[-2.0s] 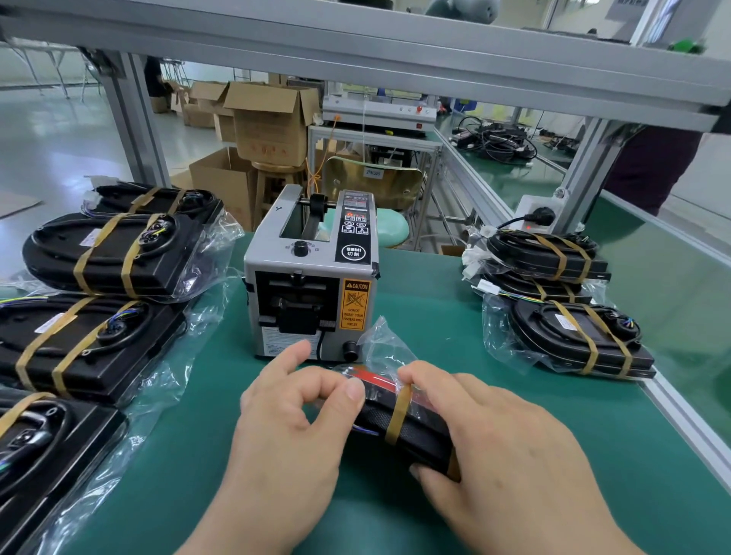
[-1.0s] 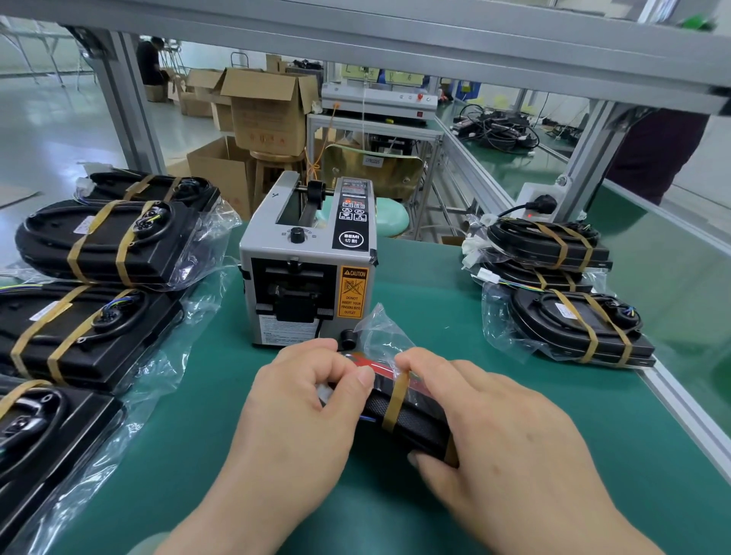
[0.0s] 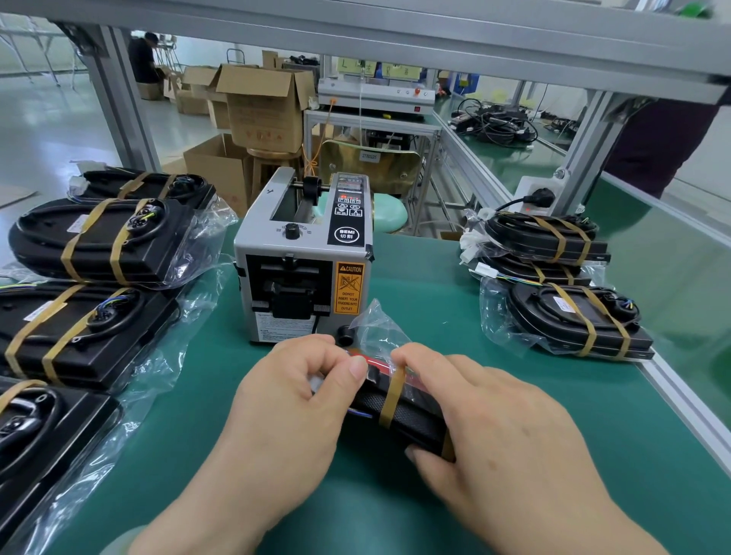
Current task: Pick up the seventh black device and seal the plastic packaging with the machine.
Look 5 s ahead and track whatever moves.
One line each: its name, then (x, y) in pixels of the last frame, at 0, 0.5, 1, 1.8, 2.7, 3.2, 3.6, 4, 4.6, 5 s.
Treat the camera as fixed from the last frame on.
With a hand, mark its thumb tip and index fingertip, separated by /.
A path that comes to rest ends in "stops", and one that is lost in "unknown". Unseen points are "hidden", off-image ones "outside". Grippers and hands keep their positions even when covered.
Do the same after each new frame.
black device in plastic wrap with tan bands: (393, 403) (392, 403) (391, 403) (390, 403) (405, 390) (407, 405) (447, 372) (430, 373) (428, 381) (431, 387)
left hand: (358, 354)/(356, 381) (365, 360)/(361, 384) (364, 362)/(358, 382) (367, 362)/(342, 350) (397, 361)/(366, 328) (356, 364)/(353, 339) (272, 302)/(281, 304) (291, 288)/(297, 293) (287, 275)/(287, 284) (288, 292)/(290, 297)
right hand: (411, 494)/(399, 381) (410, 500)/(400, 379) (415, 497)/(402, 381) (412, 499)/(403, 381) (397, 456)/(407, 300) (425, 494)/(436, 374) (435, 441)/(463, 331) (406, 434)/(443, 339) (407, 444)/(428, 362) (406, 456)/(430, 370)

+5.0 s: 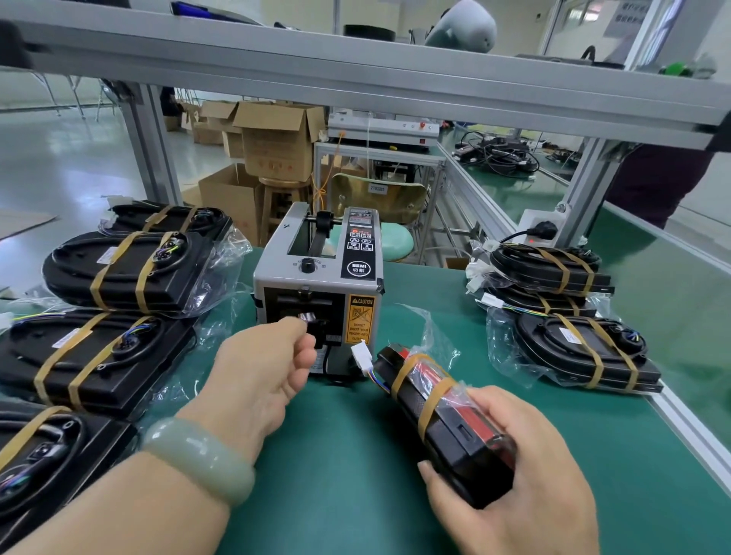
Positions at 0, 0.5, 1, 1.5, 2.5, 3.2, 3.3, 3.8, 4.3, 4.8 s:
black device in plastic wrap with tan bands: (441, 419) (439, 425) (456, 434) (457, 434) (449, 445) (442, 443) (449, 422) (431, 380) (368, 342) (179, 185)
left hand: (302, 322)/(304, 327) (402, 429)/(402, 429) (462, 427)/(453, 458) (459, 455)/(454, 451) (450, 424)/(411, 403) (360, 369)/(361, 349) (333, 336)/(328, 330) (384, 421)/(381, 358) (338, 398)/(329, 327) (150, 180)/(157, 189)
right hand: (418, 488)/(440, 401) (418, 489)/(444, 397) (406, 467)/(442, 397) (413, 466)/(442, 397) (408, 484)/(441, 394) (533, 523)/(516, 397) (541, 491)/(512, 370) (631, 369)/(547, 351) (458, 425)/(449, 394) (458, 436)/(452, 439)

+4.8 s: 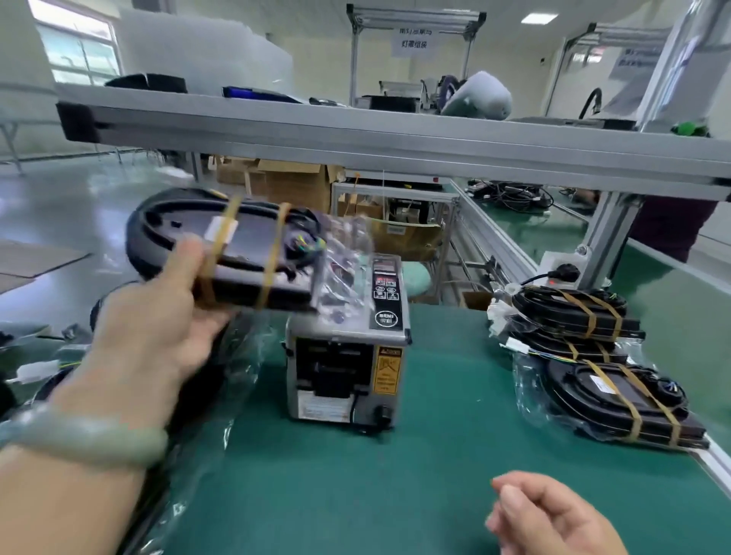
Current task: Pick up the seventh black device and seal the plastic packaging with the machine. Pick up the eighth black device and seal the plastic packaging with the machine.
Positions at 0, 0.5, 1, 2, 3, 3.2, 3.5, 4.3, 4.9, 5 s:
black device in plastic wrap with tan bands: (228, 252) (195, 253) (224, 265) (192, 267) stops
black device in plastic wrap with tan bands: (620, 403) (620, 403) (620, 403) (609, 395) (464, 464) (464, 464) (460, 474) (497, 459) (493, 469) (486, 474)
left hand: (199, 241)/(203, 249) (179, 237)/(186, 239) (204, 237)/(205, 249) (420, 461)/(432, 431) (420, 444)/(413, 357) (408, 444)/(425, 360) (432, 380)/(422, 391) (333, 374)/(336, 375) (331, 355)/(334, 364) (331, 353)/(334, 363)
right hand: (494, 497)/(488, 502) (474, 511)/(475, 508) (471, 505)/(472, 506) (622, 367)/(618, 371) (525, 523)/(471, 419) (503, 495)/(478, 406) (506, 491)/(477, 428) (500, 527)/(517, 438) (493, 525)/(513, 442) (482, 530)/(507, 445)

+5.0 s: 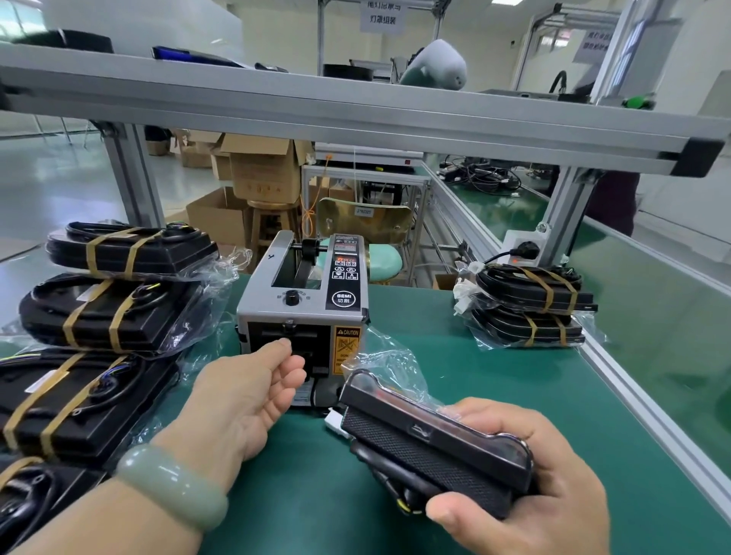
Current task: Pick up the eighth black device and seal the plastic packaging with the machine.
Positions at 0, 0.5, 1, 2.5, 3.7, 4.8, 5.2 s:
black device in plastic wrap with tan bands: (432, 447) (433, 445) (430, 453) (424, 458) (401, 457) (404, 463) (396, 469)
left hand: (289, 336)/(292, 346) (294, 358)/(294, 373) (389, 426)/(400, 430) (424, 413)/(354, 386) (276, 358)/(277, 365) (288, 359)/(290, 364) (331, 405)/(342, 410)
right hand: (424, 503)/(452, 418) (417, 507)/(453, 417) (415, 501)/(448, 416) (399, 496)/(441, 414) (386, 497)/(379, 409) (389, 498)/(389, 412) (383, 521)/(383, 422)

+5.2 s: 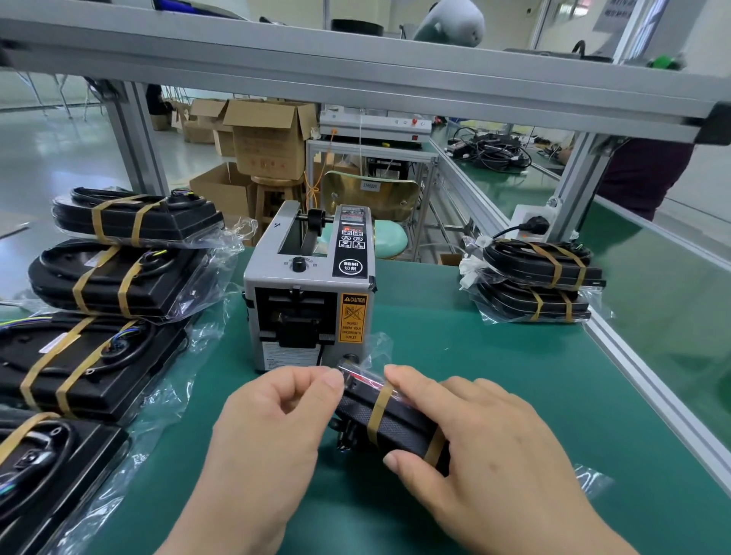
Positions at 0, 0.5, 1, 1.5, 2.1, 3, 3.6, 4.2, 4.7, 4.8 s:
left hand: (339, 366)/(349, 371) (342, 370)/(351, 393) (345, 370)/(351, 391) (350, 370)/(352, 393) (347, 368)/(355, 393) (356, 371)/(350, 393) (349, 368)/(349, 382) (360, 367)/(353, 385) (361, 368)/(345, 397) (365, 369)/(347, 398)

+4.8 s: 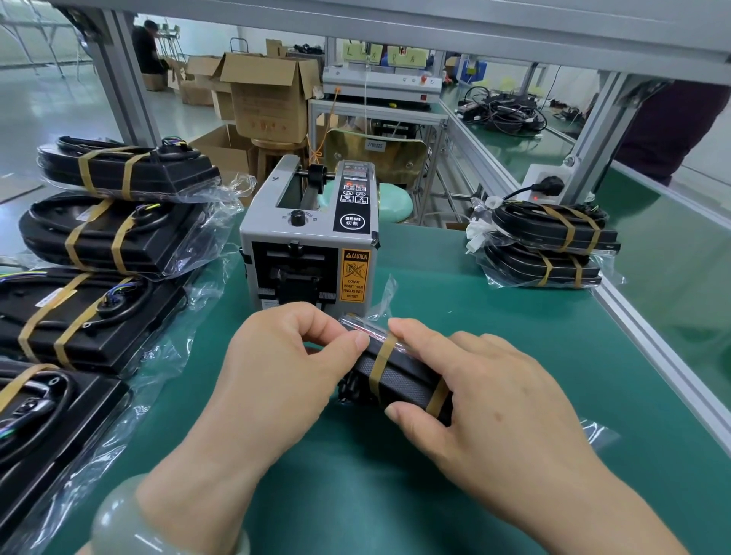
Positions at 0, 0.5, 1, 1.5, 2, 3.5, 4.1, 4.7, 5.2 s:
black device in plastic wrap with tan bands: (407, 375) (406, 374) (429, 373) (426, 386) (428, 378) (428, 367) (428, 382) stops
left hand: (365, 326)/(346, 353) (377, 326)/(373, 320) (369, 288)/(382, 317) (338, 290)/(373, 312) (339, 285)/(374, 314) (370, 328)/(367, 350) (411, 363)/(428, 376) (418, 368)/(432, 367) (420, 371)/(398, 356)
right hand: (389, 418)/(391, 334) (389, 417)/(390, 329) (433, 371)/(452, 304) (490, 363)/(466, 359) (437, 477)/(467, 334) (414, 430)/(456, 357) (411, 433)/(451, 367) (407, 437)/(451, 367) (408, 430)/(450, 363)

